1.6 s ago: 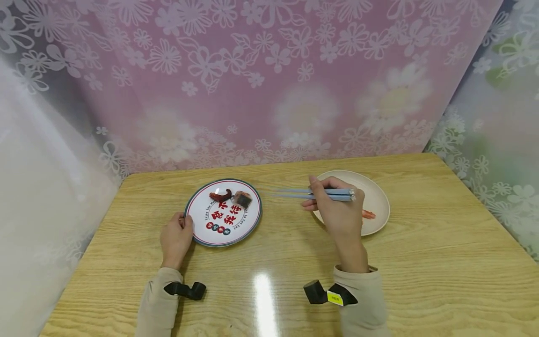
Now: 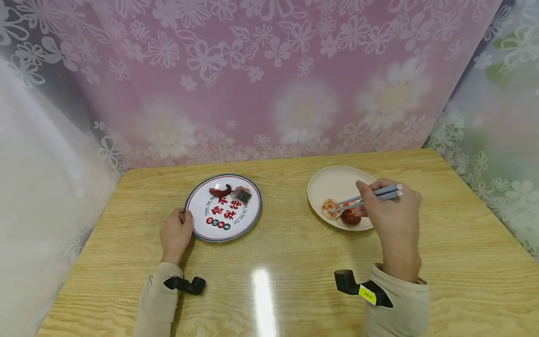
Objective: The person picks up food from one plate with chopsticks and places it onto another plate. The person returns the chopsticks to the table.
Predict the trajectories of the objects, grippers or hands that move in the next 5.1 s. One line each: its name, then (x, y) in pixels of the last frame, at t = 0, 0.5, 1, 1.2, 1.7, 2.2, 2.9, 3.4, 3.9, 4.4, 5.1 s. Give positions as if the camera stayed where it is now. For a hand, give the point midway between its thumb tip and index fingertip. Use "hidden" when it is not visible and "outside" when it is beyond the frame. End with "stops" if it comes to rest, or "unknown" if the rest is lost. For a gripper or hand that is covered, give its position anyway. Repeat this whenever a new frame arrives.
pair of light blue chopsticks: (364, 198) (362, 198) (357, 197) (355, 196) (360, 195) (365, 193) (371, 188) (344, 187) (339, 186) (322, 189) (309, 192)
pale dumpling with orange specks: (331, 210) (331, 210) (330, 208) (330, 208) (327, 205) (319, 198) (311, 179) (285, 180) (281, 180) (269, 185) (259, 190)
right hand: (365, 189) (362, 189) (354, 190) (351, 190) (357, 182) (361, 180) (365, 173) (341, 174) (335, 176) (320, 179) (306, 183)

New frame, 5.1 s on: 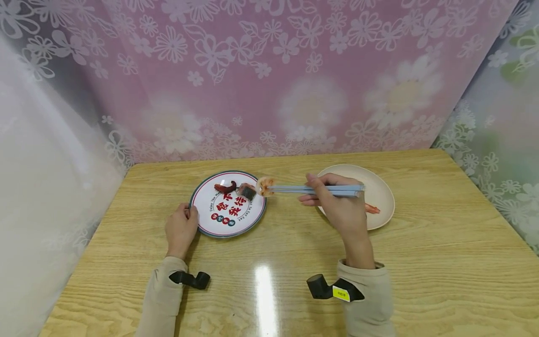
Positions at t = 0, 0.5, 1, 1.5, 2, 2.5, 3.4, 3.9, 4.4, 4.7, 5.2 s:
pair of light blue chopsticks: (316, 190) (302, 194) (291, 197) (280, 203) (276, 204) (276, 204) (280, 202) (285, 200) (293, 199) (300, 197) (316, 193)
pale dumpling with orange specks: (265, 187) (254, 193) (246, 198) (243, 208) stops
right hand: (312, 181) (298, 186) (286, 191) (276, 198) (271, 201) (268, 202) (274, 199) (280, 196) (289, 193) (297, 191) (314, 188)

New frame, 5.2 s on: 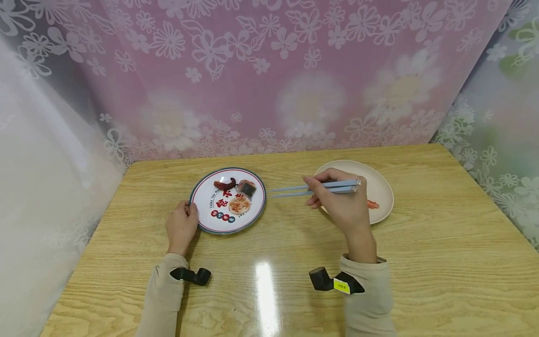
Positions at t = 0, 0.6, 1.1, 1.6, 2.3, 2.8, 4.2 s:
pair of light blue chopsticks: (315, 189) (342, 188) (349, 188) (376, 189) (409, 194) (418, 195) (402, 193)
orange shrimp: (372, 204) (372, 204) (372, 204) (372, 204) (372, 204) (372, 204) (341, 184)
right hand: (313, 184) (339, 177) (346, 178) (372, 177) (401, 180) (414, 181) (416, 175)

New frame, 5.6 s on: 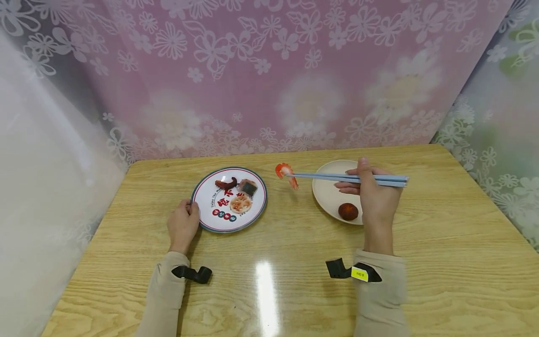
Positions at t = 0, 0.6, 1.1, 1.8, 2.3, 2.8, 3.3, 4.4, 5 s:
pair of light blue chopsticks: (349, 178) (327, 179) (304, 185) (279, 189) (264, 192) (257, 193) (251, 194) (240, 202) (240, 203)
orange shrimp: (286, 173) (269, 177) (251, 185) (232, 190) (221, 192) (215, 191) (209, 191) stops
right hand: (359, 163) (337, 165) (312, 171) (286, 176) (272, 180) (265, 182) (260, 183) (245, 195) (246, 197)

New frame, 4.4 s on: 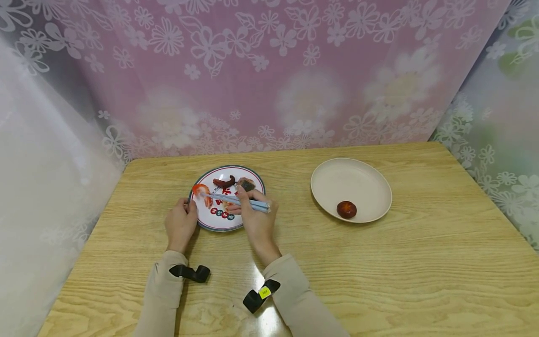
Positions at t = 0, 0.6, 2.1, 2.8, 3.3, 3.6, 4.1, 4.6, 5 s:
pair of light blue chopsticks: (237, 200) (238, 202) (252, 202) (271, 199) (280, 197) (294, 193) (318, 191) (332, 194) (336, 196)
right hand: (243, 194) (244, 195) (259, 195) (276, 193) (290, 191) (303, 188) (328, 185) (341, 187) (347, 190)

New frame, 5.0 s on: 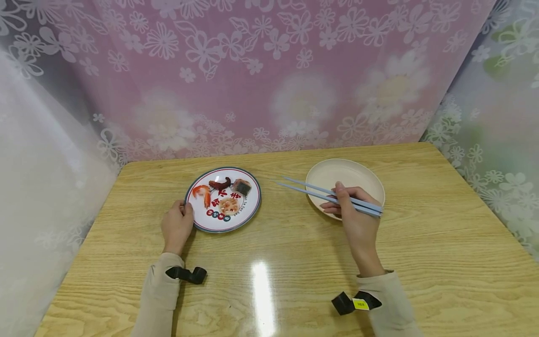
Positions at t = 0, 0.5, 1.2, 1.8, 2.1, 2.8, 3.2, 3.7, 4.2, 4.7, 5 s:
pair of light blue chopsticks: (330, 196) (347, 200) (381, 214) (400, 225) (405, 230) (400, 233) (403, 232) (403, 231) (402, 229) (397, 226) (392, 223)
round brown mushroom: (340, 209) (340, 209) (340, 209) (340, 209) (340, 209) (341, 209) (341, 208) (342, 207) (340, 204) (336, 201) (332, 200)
right hand: (340, 189) (357, 193) (391, 205) (416, 214) (425, 221) (417, 224) (421, 222) (422, 223) (422, 221) (419, 219) (414, 216)

